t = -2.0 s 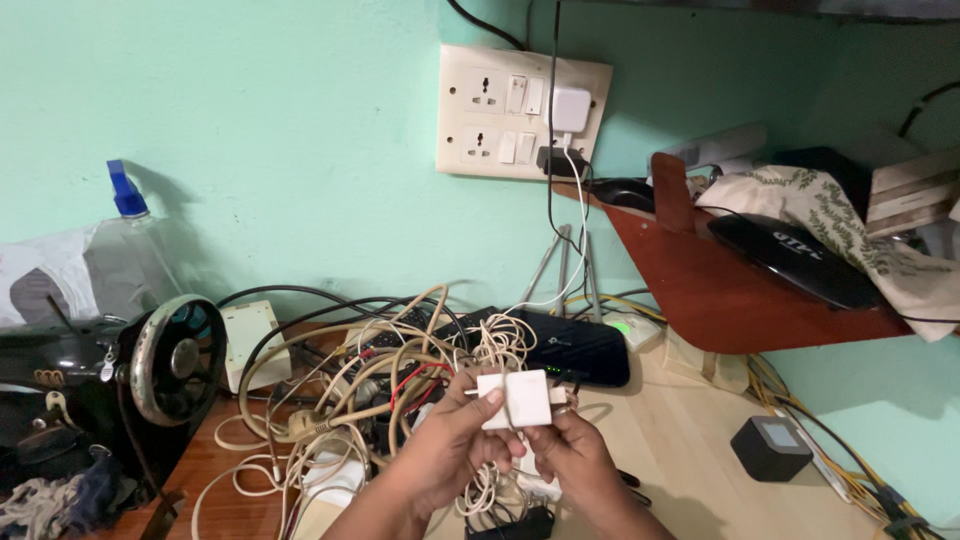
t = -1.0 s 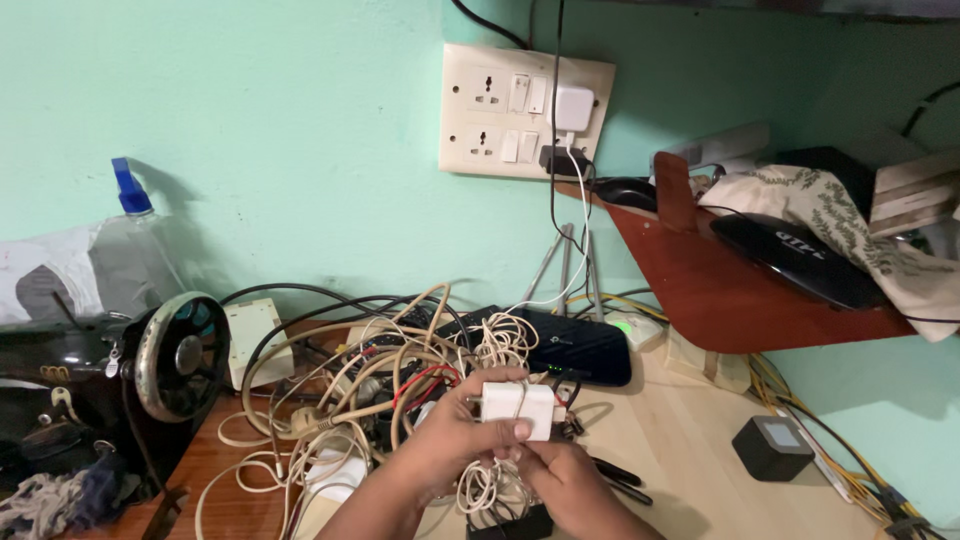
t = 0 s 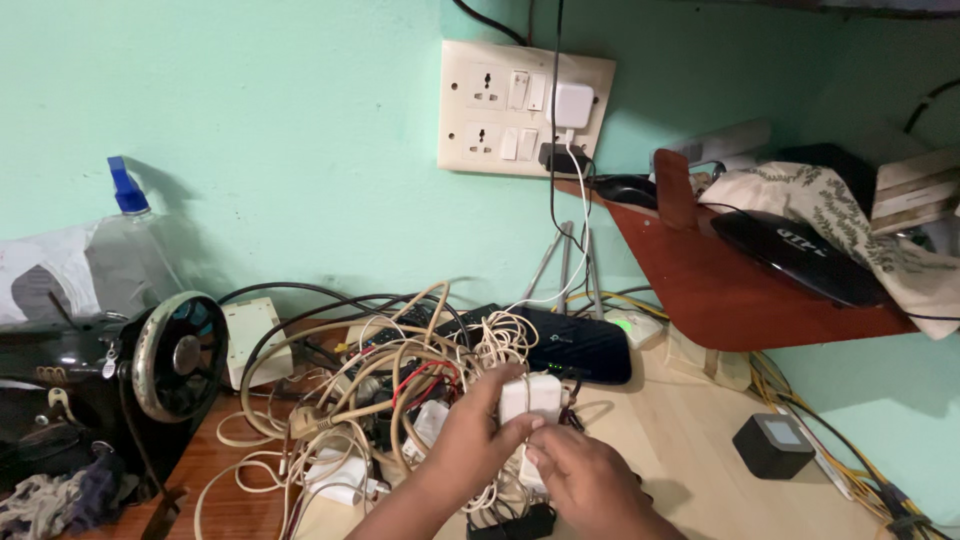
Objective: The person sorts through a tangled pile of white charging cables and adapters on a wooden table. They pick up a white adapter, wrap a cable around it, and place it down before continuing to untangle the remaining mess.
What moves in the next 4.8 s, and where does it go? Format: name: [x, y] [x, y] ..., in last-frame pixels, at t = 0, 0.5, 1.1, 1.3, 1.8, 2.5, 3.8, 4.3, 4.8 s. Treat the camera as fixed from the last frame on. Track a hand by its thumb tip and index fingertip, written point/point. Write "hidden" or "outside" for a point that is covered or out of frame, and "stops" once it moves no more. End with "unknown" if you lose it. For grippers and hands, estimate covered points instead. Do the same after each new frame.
white charger adapter with cable: [531, 401] [535, 415] [529, 405] [533, 405] [549, 374] [524, 356] [507, 370] [500, 363] [503, 374]
left hand: [537, 417]/[519, 365] [533, 435]/[539, 391] [540, 429]/[538, 386] [534, 417]/[540, 385] [544, 379]/[543, 349] [524, 361]/[511, 330] [505, 386]/[507, 352] [492, 376]/[496, 344] [491, 376]/[493, 340]
right hand: [538, 453]/[539, 441] [542, 448]/[543, 436] [539, 413]/[545, 400] [542, 394]/[547, 383] [564, 336]/[554, 340] [535, 375]/[534, 378] [522, 387]/[527, 376] [525, 392]/[525, 382] [546, 363]/[543, 360]

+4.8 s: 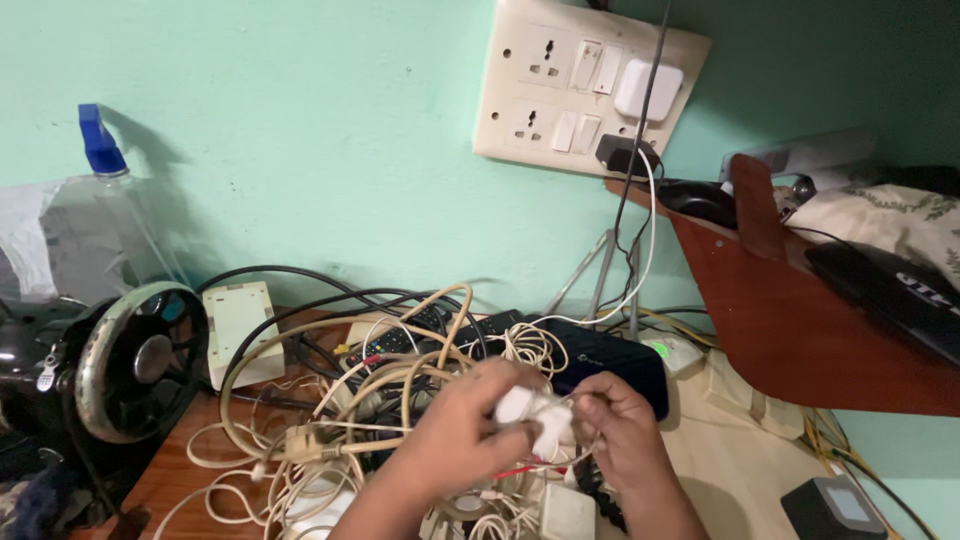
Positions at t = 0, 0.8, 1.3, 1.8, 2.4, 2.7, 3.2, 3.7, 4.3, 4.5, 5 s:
white charger adapter with cable: [535, 418] [558, 457] [551, 410] [543, 394] [548, 392] [542, 389] [548, 394] [540, 402] [532, 388] [514, 377] [483, 341]
left hand: [527, 433]/[533, 385] [552, 470]/[571, 430] [554, 424]/[549, 377] [547, 411]/[536, 366] [554, 414]/[544, 366] [549, 411]/[544, 350] [538, 423]/[539, 354] [533, 393]/[526, 376] [547, 409]/[544, 385] [531, 396]/[520, 359] [508, 364]/[488, 317]
right hand: [584, 402]/[579, 397] [597, 393]/[590, 390] [553, 421]/[546, 421] [562, 432]/[547, 431] [564, 418]/[547, 421] [559, 415]/[542, 417] [571, 417]/[548, 415] [563, 423]/[542, 407] [556, 417]/[536, 413] [538, 428]/[523, 407] [521, 402]/[503, 394]

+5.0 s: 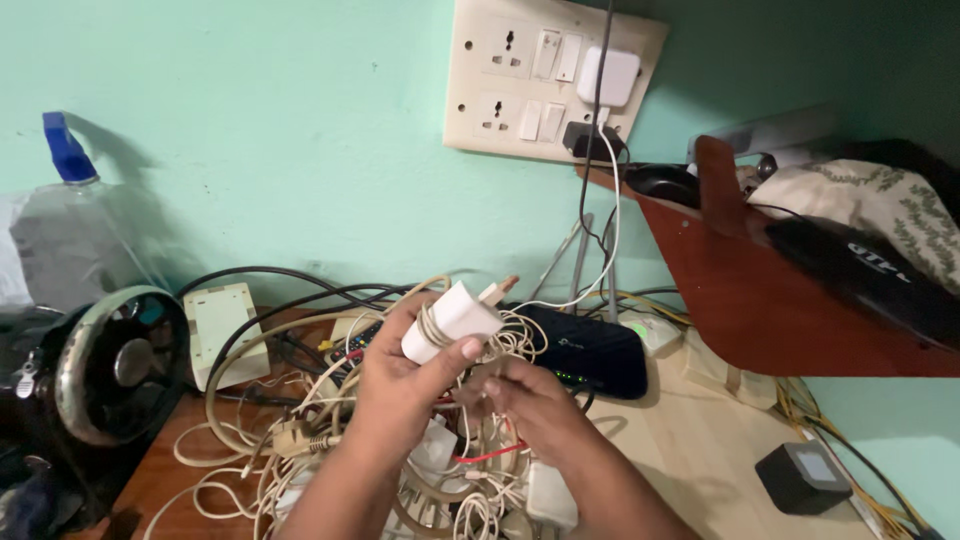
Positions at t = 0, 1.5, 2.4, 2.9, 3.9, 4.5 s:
white charger adapter with cable: [451, 326] [531, 352] [545, 390] [550, 418] [572, 440] [568, 431]
left hand: [472, 344]/[453, 301] [548, 368]/[531, 333] [554, 412]/[556, 375] [567, 467]/[558, 392] [574, 481]/[574, 412] [561, 457]/[572, 403]
right hand: [494, 383]/[477, 376] [611, 409]/[613, 380] [569, 431]/[565, 414] [573, 441]/[578, 427] [591, 431]/[593, 419] [594, 400]/[590, 390]

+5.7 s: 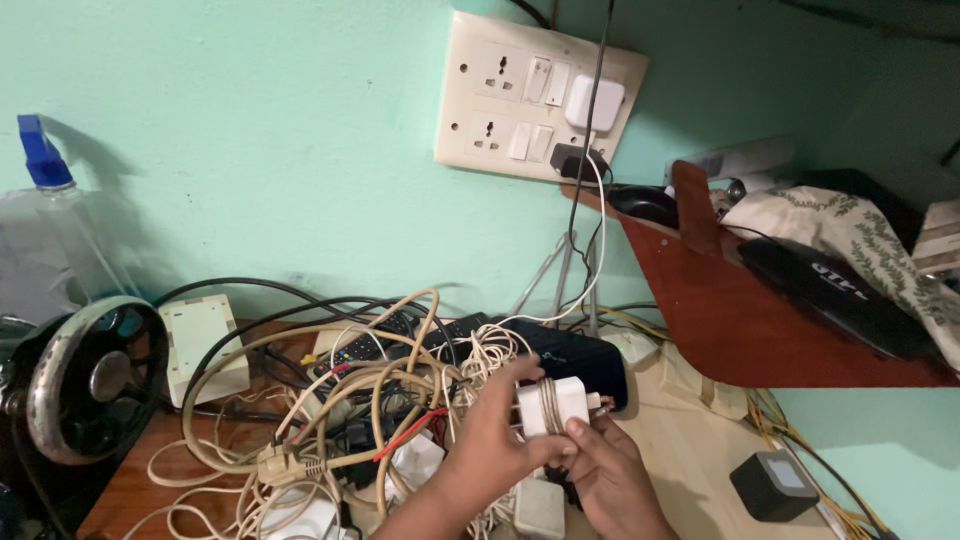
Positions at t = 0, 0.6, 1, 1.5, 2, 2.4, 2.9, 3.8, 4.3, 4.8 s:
white charger adapter with cable: [552, 407] [542, 399] [534, 391] [539, 398] [549, 430] [557, 439] [563, 463] [528, 398] [516, 386] [525, 393]
left hand: [567, 445]/[531, 362] [547, 420]/[546, 380] [546, 412]/[538, 370] [547, 417]/[540, 377] [564, 472]/[559, 409] [569, 477]/[558, 417] [563, 497]/[570, 443] [538, 414]/[525, 372] [529, 400]/[510, 363] [542, 412]/[523, 371]
right hand: [580, 421]/[567, 409] [569, 421]/[552, 410] [556, 450]/[551, 451] [579, 440]/[582, 424] [575, 456]/[582, 439] [581, 458]/[583, 437] [587, 456]/[591, 439] [551, 446]/[540, 447] [543, 481]/[533, 462] [582, 451]/[572, 435]

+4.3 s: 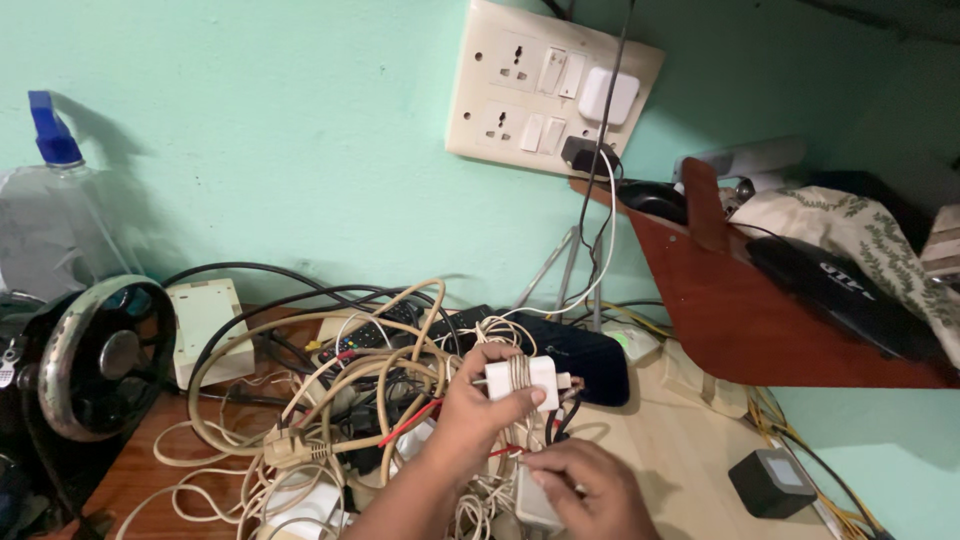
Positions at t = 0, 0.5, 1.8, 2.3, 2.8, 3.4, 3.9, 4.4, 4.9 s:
white charger adapter with cable: [522, 381] [530, 388] [529, 383] [539, 395] [553, 417] [545, 415] [542, 416] [551, 432] [557, 442]
left hand: [535, 395]/[517, 358] [548, 407]/[529, 366] [547, 402]/[526, 363] [556, 414]/[537, 375] [563, 432]/[552, 392] [555, 420]/[543, 388] [545, 412]/[536, 387] [554, 426]/[555, 403] [565, 444]/[556, 410]
right hand: [546, 477]/[537, 457] [586, 448]/[577, 431] [588, 428]/[598, 405] [577, 435]/[561, 430] [588, 445]/[576, 407] [592, 442]/[593, 430] [597, 465]/[594, 440] [605, 420]/[597, 401] [613, 426]/[604, 397]

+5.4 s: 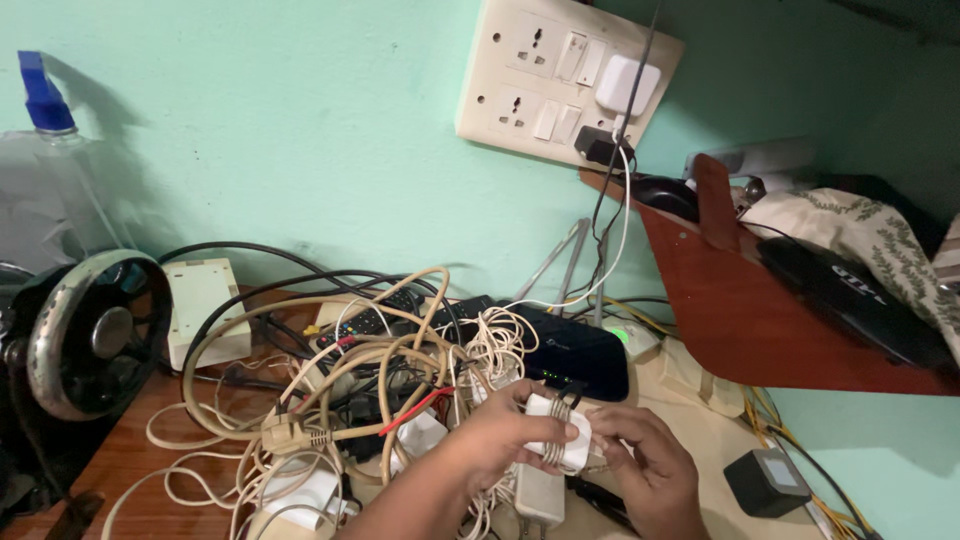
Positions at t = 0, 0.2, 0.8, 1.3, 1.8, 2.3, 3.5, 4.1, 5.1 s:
white charger adapter with cable: [557, 430] [561, 430] [549, 411] [546, 407] [552, 414] [558, 415] [562, 432] [568, 438] [692, 454]
left hand: [567, 428]/[561, 402] [565, 429]/[563, 401] [551, 409]/[546, 376] [547, 402]/[543, 375] [555, 416]/[549, 382] [567, 427]/[555, 391] [564, 424]/[562, 397] [569, 424]/[569, 403] [585, 465]/[582, 435]
right hand: [605, 446]/[601, 428] [624, 427]/[625, 411] [616, 440]/[616, 424] [595, 440]/[600, 416] [590, 441]/[590, 412] [593, 441]/[585, 424] [565, 484]/[588, 395] [562, 482]/[581, 398] [675, 464]/[714, 437]

